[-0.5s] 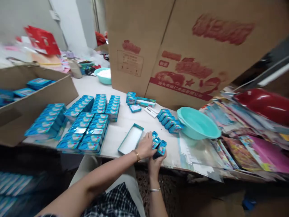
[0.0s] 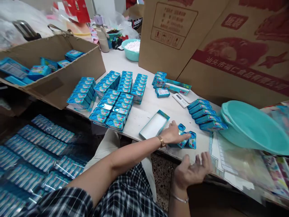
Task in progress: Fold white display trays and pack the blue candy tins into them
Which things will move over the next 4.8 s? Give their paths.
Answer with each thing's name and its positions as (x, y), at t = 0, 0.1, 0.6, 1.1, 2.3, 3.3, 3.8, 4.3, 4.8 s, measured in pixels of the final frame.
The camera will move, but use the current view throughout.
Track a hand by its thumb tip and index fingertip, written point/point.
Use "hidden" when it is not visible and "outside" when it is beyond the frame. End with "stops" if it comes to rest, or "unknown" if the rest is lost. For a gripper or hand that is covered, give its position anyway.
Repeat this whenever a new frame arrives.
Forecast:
pair of blue candy tins: (182, 136) (182, 136) (180, 135) (180, 135) (166, 115) (158, 119) stops
blue candy tin: (192, 140) (192, 140) (192, 140) (192, 140) (175, 109) (160, 108) (160, 108) (162, 109) (162, 109)
left hand: (193, 136)/(175, 120) (192, 130)/(174, 120) (189, 120)/(173, 115) (189, 107)/(187, 113) (162, 98)/(175, 106) (153, 103)/(154, 109) (155, 100)/(158, 108) unknown
right hand: (181, 154)/(196, 150) (163, 161)/(169, 155) (165, 162)/(162, 160) (184, 154)/(201, 156) (179, 116)/(185, 111) (168, 111)/(167, 104) (160, 124)/(172, 108) (157, 128)/(169, 112) (164, 92)/(171, 91)

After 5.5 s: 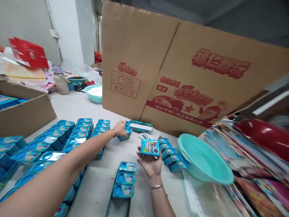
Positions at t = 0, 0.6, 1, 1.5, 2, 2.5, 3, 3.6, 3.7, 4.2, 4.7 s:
white and teal display tray: (119, 205) (119, 205) (119, 205) (119, 205) (119, 205) (119, 205) (119, 205) (119, 205) (119, 205) (119, 205) outside
bunch of three blue candy tins: (126, 131) (167, 189) (158, 207) (158, 207) (162, 207) (162, 206) outside (115, 209) (117, 209) (119, 208) (118, 193)
blue candy tin: (150, 148) outside (190, 210) (186, 195) stops
left hand: (127, 136)/(127, 124) outside/(178, 174) outside/(161, 194) outside/(156, 191) outside/(149, 213) (159, 179)/(167, 183) outside/(123, 203) (89, 216)/(111, 193) outside/(112, 192) outside/(114, 190) outside/(103, 192)
right hand: (159, 149)/(143, 145) outside (197, 214)/(187, 202) outside outside/(178, 194) outside outside unknown

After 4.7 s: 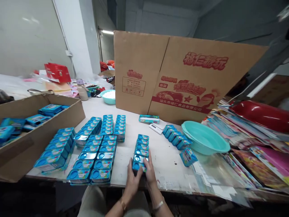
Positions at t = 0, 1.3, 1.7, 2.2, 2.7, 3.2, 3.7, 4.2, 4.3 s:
white and teal display tray: (139, 171) (129, 147) stops
bunch of three blue candy tins: (140, 160) (130, 137) stops
white and teal display tray: (149, 119) (155, 158) (160, 149) stops
row of blue candy tins: (174, 136) (174, 136) (176, 135) (171, 145) (172, 149) (171, 148) (152, 145) (146, 145) (146, 145)
blue candy tin: (184, 144) (184, 144) (185, 142) (182, 144) (172, 163) (172, 161) (159, 167) stops
left hand: (140, 166)/(131, 158) (153, 142)/(145, 136) (173, 126)/(169, 122) unknown
right hand: (146, 156)/(149, 149) (164, 163)/(165, 159) (188, 139)/(192, 141) (181, 144)/(179, 137) (177, 140)/(176, 134) (178, 148)/(170, 141) unknown

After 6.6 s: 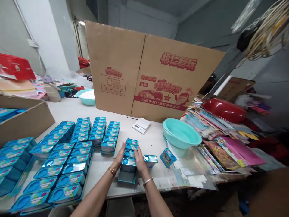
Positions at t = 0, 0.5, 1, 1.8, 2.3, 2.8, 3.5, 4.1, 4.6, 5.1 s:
blue candy tin: (168, 157) (168, 157) (168, 157) (168, 157) (168, 157) (167, 157) (155, 151) (130, 146) (131, 141) (131, 138)
white and teal display tray: (127, 177) (127, 177) (127, 189) (126, 180) (127, 184) (129, 184) (124, 185) (123, 187) (128, 179) (130, 177)
row of blue candy tins: (131, 154) (129, 154) (130, 157) (130, 153) (131, 156) (132, 158) (134, 167) (133, 168) (130, 156) (131, 154)
blue candy tin: (150, 160) (150, 160) (153, 165) (124, 174) (126, 175) (131, 174) (134, 188) (133, 188) (129, 174) (131, 171)
left hand: (124, 143)/(130, 141) (124, 139)/(129, 139) (123, 202)/(121, 160) (122, 184)/(121, 164) (126, 184)/(123, 167) (125, 142)/(127, 139) (127, 149)/(131, 150) (127, 148)/(127, 143) (125, 170)/(123, 161) (130, 173)/(125, 162)
right hand: (136, 150)/(137, 145) (131, 151)/(134, 139) (157, 168)/(155, 160) (135, 179)/(130, 162) (135, 180)/(125, 162) (167, 155)/(173, 146) (155, 152)/(155, 148) (129, 145)/(128, 143) (137, 155)/(134, 147) (186, 163)/(189, 159)

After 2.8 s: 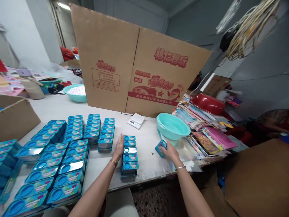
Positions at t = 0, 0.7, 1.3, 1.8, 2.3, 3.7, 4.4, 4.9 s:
blue candy tin: (161, 148) (150, 144) (127, 142) (128, 136) stops
white and teal display tray: (129, 175) (123, 177) (122, 179) (127, 171) (129, 170) (129, 174) stops
row of blue candy tins: (130, 152) (132, 160) (131, 160) (128, 150) stops
blue candy tin: (130, 166) (133, 178) (132, 179) (128, 167) (131, 164) (129, 167) stops
left hand: (123, 137)/(124, 135) (125, 144)/(128, 144) (124, 143)/(123, 139) (124, 164)/(121, 156) (129, 166)/(123, 156) (135, 194)/(128, 174) (161, 192)/(160, 186) (180, 174)/(177, 157)
right hand: (162, 147)/(167, 138) (151, 144)/(151, 141) (126, 140)/(125, 138) (135, 148)/(131, 141) (177, 152)/(180, 148) (177, 157)/(179, 156) (178, 161)/(179, 157) (186, 149)/(185, 152)

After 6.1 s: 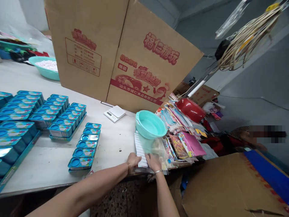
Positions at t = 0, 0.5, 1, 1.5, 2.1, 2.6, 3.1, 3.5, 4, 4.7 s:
white and teal display tray: (80, 169) (80, 169) (80, 169) (80, 169) (80, 169) (80, 169) (80, 169) (80, 169) (80, 169) (91, 172)
blue candy tin: (81, 163) (81, 163) (81, 163) (81, 163) (81, 163) (81, 163) (81, 163) (81, 163) (81, 163) (92, 164)
iridescent clear plastic bag: (143, 157) (117, 189) (102, 212) outside outside outside outside outside outside outside
left hand: (143, 157)/(142, 161) (99, 204)/(106, 201) outside outside outside unknown

